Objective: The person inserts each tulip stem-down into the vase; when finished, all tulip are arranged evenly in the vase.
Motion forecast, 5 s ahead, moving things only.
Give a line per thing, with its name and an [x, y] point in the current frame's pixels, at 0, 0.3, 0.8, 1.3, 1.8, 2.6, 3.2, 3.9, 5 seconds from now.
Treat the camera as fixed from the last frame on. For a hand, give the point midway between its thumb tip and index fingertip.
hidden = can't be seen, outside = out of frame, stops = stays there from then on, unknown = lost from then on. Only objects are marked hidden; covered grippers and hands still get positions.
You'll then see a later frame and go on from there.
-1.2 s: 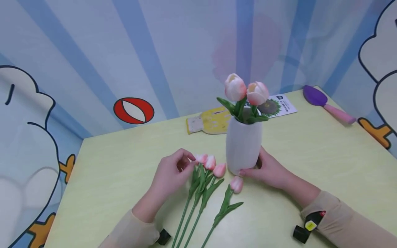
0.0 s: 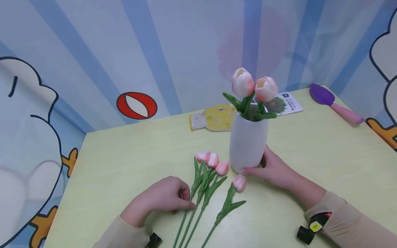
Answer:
pink tulip with green stem: [195, 187] [195, 187] [191, 184] [187, 180] [186, 174] [179, 149] [175, 137] [169, 133] [167, 114]
left hand: [190, 199] [189, 199] [187, 192] [184, 186] [181, 182] [179, 166] [178, 159] [182, 157] [190, 143]

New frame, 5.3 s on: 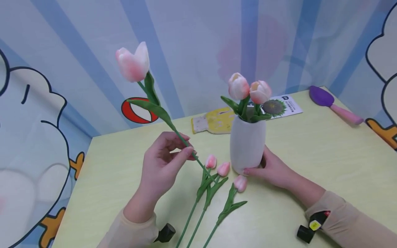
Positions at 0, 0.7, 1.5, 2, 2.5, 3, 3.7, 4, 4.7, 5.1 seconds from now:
pink tulip with green stem: [164, 116] [150, 119] [140, 121] [133, 104] [127, 95] [117, 95] [109, 86] [112, 89] [122, 92] [126, 96]
left hand: [190, 144] [182, 144] [184, 145] [189, 132] [191, 124] [191, 118] [186, 104] [188, 105] [194, 106] [195, 106]

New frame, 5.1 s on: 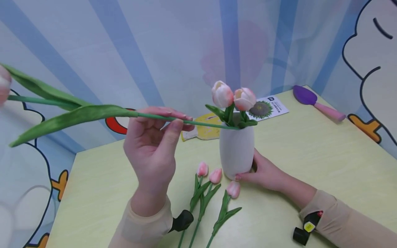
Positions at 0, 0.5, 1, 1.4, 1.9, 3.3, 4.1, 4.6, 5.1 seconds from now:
pink tulip with green stem: [100, 111] [109, 109] [119, 110] [122, 110] [127, 112] [151, 124] [160, 119] [166, 113] [179, 114]
left hand: [177, 116] [182, 117] [188, 118] [190, 118] [193, 119] [208, 123] [212, 123] [215, 122] [219, 123]

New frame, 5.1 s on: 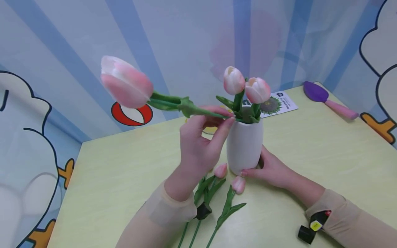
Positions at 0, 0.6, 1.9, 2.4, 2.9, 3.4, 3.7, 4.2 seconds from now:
pink tulip with green stem: [187, 107] [197, 104] [209, 101] [210, 98] [209, 97] [212, 98] [219, 99] [228, 102]
left hand: [228, 118] [231, 118] [233, 117] [229, 115] [224, 111] [223, 111] [228, 113] [231, 116]

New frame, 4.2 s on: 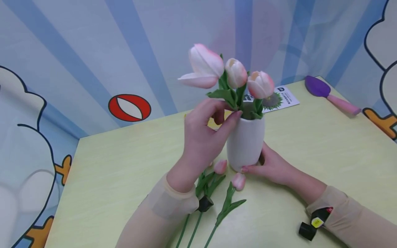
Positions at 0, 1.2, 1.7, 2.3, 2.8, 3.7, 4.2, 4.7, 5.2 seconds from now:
pink tulip with green stem: [228, 98] [231, 99] [235, 103] [243, 107] stops
left hand: [232, 112] [232, 113] [234, 113] [231, 112] [218, 109] [208, 132] [204, 147] [199, 154] [195, 159]

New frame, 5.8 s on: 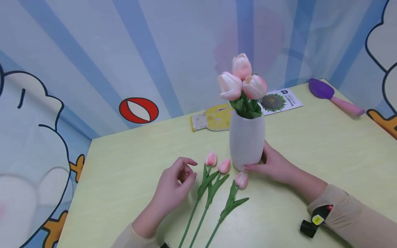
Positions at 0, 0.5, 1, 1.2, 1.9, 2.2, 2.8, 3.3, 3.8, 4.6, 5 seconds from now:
left hand: [195, 166] [191, 172] [191, 179] [191, 181] [191, 192] [190, 193] [186, 205] [187, 210] [189, 211] stops

